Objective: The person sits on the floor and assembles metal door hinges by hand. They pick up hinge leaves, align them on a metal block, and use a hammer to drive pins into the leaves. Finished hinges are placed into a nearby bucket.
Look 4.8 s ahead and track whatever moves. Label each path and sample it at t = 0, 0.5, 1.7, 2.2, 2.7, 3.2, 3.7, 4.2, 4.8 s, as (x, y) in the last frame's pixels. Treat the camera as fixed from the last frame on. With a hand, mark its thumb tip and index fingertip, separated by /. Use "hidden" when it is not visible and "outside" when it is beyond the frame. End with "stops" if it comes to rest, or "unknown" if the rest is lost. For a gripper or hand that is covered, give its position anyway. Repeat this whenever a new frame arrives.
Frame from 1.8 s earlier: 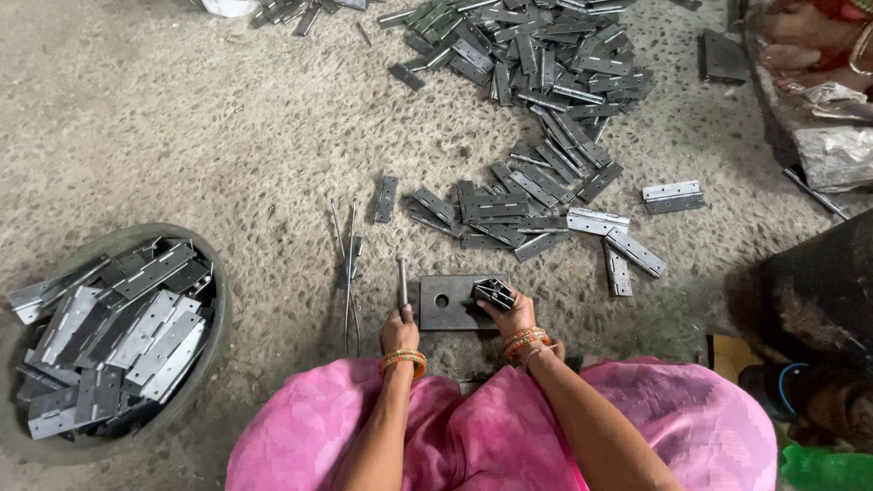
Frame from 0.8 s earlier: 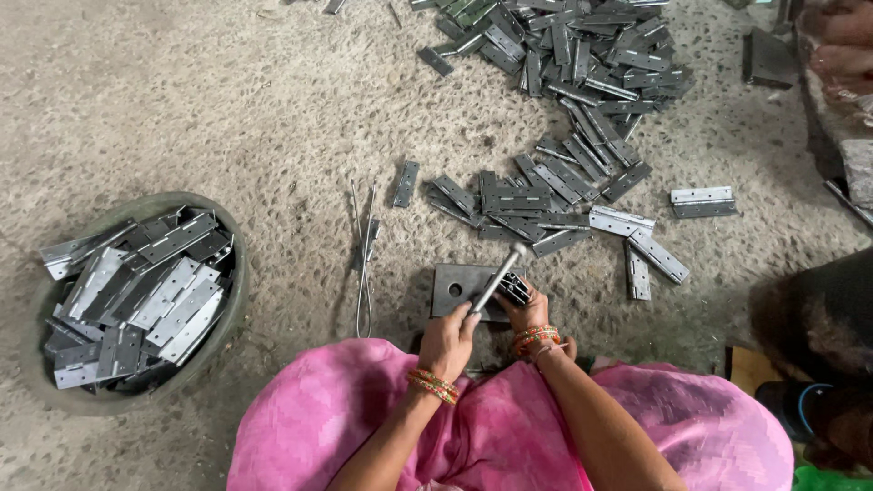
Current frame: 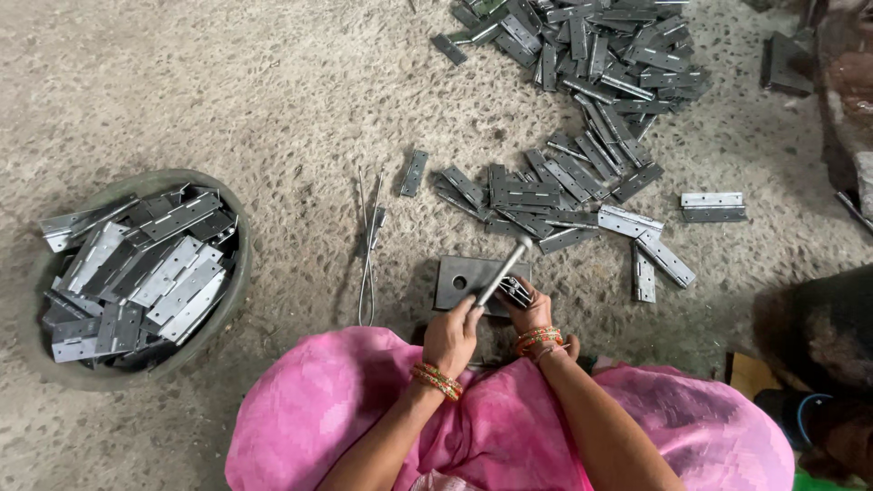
metal hammer: (502, 274) (512, 292) (518, 253) (500, 262) (489, 275) (404, 295) (409, 294) (408, 296) (400, 290)
stack of metal hinges: (516, 292) (515, 288) (518, 283) (513, 285) (510, 285) (562, 295) outside hidden hidden
left hand: (482, 306)/(478, 293) (490, 319)/(487, 304) (487, 300)/(483, 285) (469, 304)/(465, 294) (463, 304)/(458, 301) (406, 302)/(421, 314) (422, 303)/(437, 309) (415, 305)/(429, 308) (404, 295)/(411, 303)
right hand: (496, 293)/(501, 275) (501, 294)/(505, 274) (494, 285)/(499, 271) (493, 287)/(500, 272) (491, 287)/(499, 272) (581, 280)/(576, 291) outside (616, 326)/(623, 321) (599, 346)/(616, 340)

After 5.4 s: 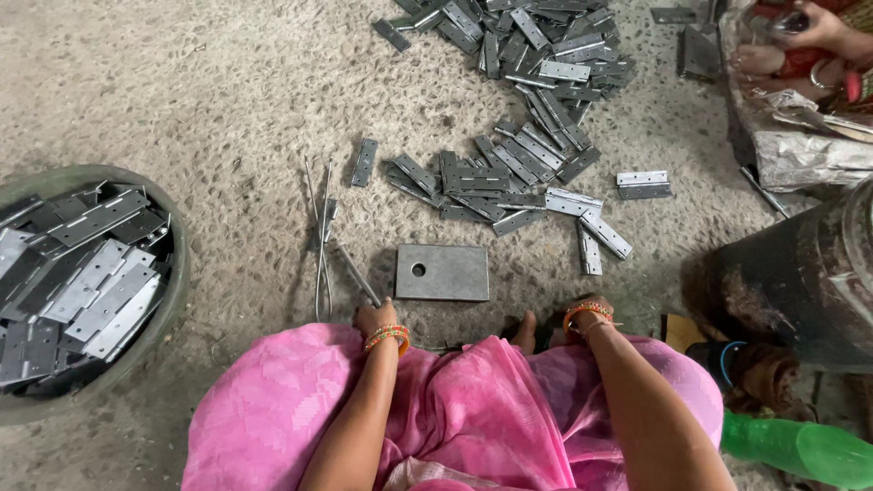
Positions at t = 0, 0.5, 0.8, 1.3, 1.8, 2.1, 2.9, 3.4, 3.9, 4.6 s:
metal hinge: hidden (511, 276) (478, 283) (427, 244) (491, 263) (484, 259) (468, 264) (441, 234) (430, 204) (486, 256)
left hand: (389, 288)/(377, 298) (474, 293)/(459, 269) (474, 283)/(477, 279) (437, 243)/(426, 235) (493, 274)/(486, 267) (484, 260)/(481, 260) (480, 255)/(472, 254) (449, 232)/(441, 225) (458, 208)/(445, 206) (492, 253)/(485, 244)
right hand: (556, 313)/(575, 309) (535, 255)/(547, 250) (512, 252)/(517, 247) (501, 251)/(504, 246) (494, 259)/(496, 263) (492, 256)/(491, 255) (491, 253)/(489, 262) (510, 230)/(503, 234) (499, 238)/(495, 238) (497, 236)/(498, 239)

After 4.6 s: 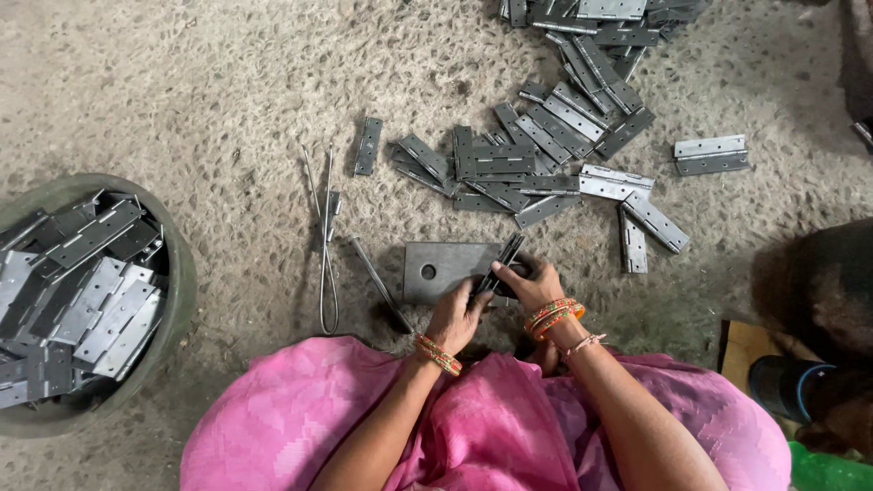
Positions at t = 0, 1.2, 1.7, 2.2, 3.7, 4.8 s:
metal hinge: (498, 267) (455, 263) (488, 266) (502, 268) (534, 246) (535, 264)
metal hinge: (498, 194) (498, 194) (498, 194) (498, 194) hidden (422, 208)
left hand: (489, 293)/(481, 281) (444, 262)/(438, 267) (468, 274)/(471, 275) (471, 250)/(466, 249) (493, 206)/(507, 190) (438, 242)/(428, 222)
right hand: (498, 267)/(501, 267) (539, 240)/(529, 238) (509, 269)/(506, 263) (504, 282)/(507, 269) (507, 267)/(522, 246) (510, 275)/(521, 255)

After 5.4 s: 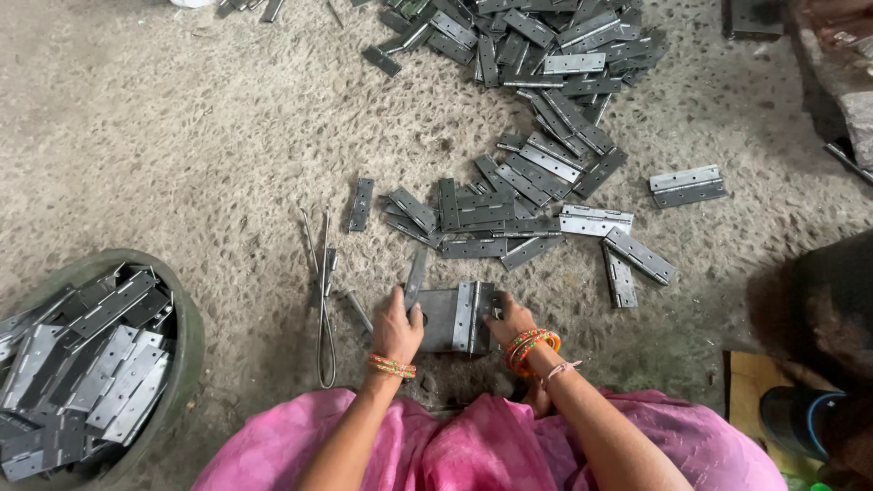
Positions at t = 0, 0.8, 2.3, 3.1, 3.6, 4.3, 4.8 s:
metal hinge: (415, 278) (481, 312) (447, 313) (470, 322) stops
left hand: (417, 308)/(403, 294) (477, 333)/(462, 327) (431, 316)/(421, 310) (420, 374)/(406, 364) (364, 370)/(354, 361) (344, 372)/(335, 365) (296, 407)/(293, 398)
right hand: (485, 315)/(497, 295) (482, 318)/(487, 310) (488, 322)/(494, 301) (483, 332)/(487, 309) (532, 309)/(558, 289) (492, 295)/(524, 289) unknown

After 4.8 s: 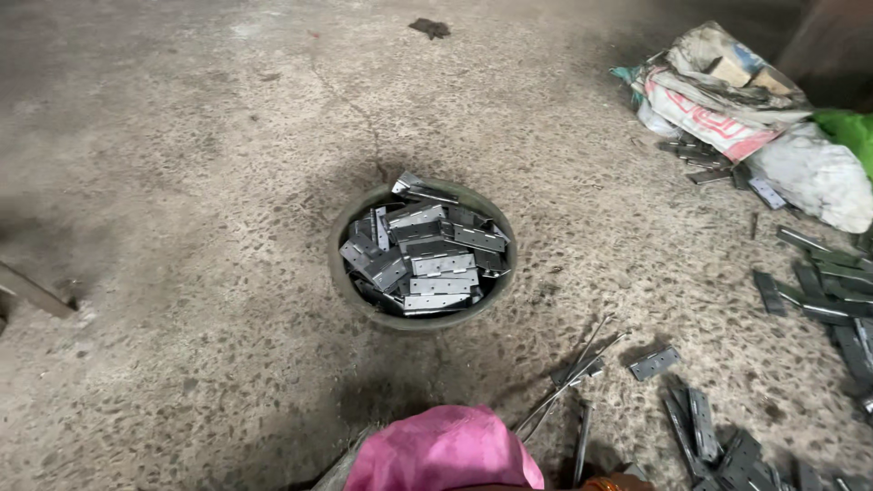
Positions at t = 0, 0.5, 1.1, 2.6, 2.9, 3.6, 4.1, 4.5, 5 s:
metal hinge: hidden hidden (711, 458) outside outside outside stops
metal hinge: hidden hidden hidden hidden hidden hidden outside outside (700, 480)
left hand: outside outside (724, 483)/(727, 457) outside outside outside outside outside outside

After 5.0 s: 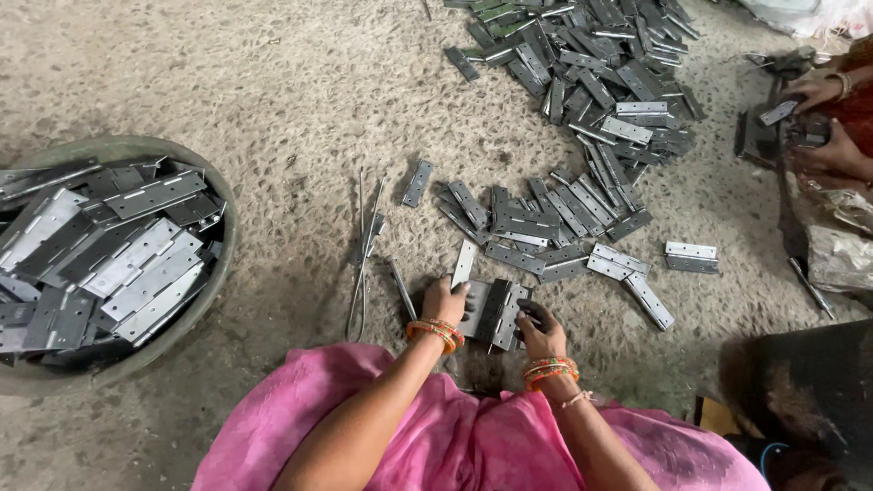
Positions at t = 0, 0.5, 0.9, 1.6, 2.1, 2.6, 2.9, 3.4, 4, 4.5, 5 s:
metal hinge: (464, 266) (453, 287) (524, 321) (514, 319) (503, 314) stops
metal hinge: (514, 258) (514, 258) (514, 258) (514, 258) (514, 258) (514, 258) (508, 255) (537, 264) (522, 290) (456, 249) (522, 333)
left hand: (470, 279)/(466, 282) (464, 312)/(460, 296) (520, 340)/(510, 324) (506, 312)/(500, 305) (480, 331)/(487, 319) (486, 314)/(480, 306) (484, 305)/(477, 298) (482, 297)/(476, 281) (484, 307)/(487, 306) (450, 285)/(446, 259) (520, 356)/(516, 332)
right hand: (519, 310)/(520, 299) (526, 321)/(523, 311) (530, 314)/(528, 315) (537, 314)/(530, 306) (525, 308)/(526, 296) (517, 241)/(520, 223) (505, 247)/(510, 225) (533, 252)/(544, 244) (559, 285)/(539, 287) (567, 316)/(555, 311) (551, 329)/(541, 329)

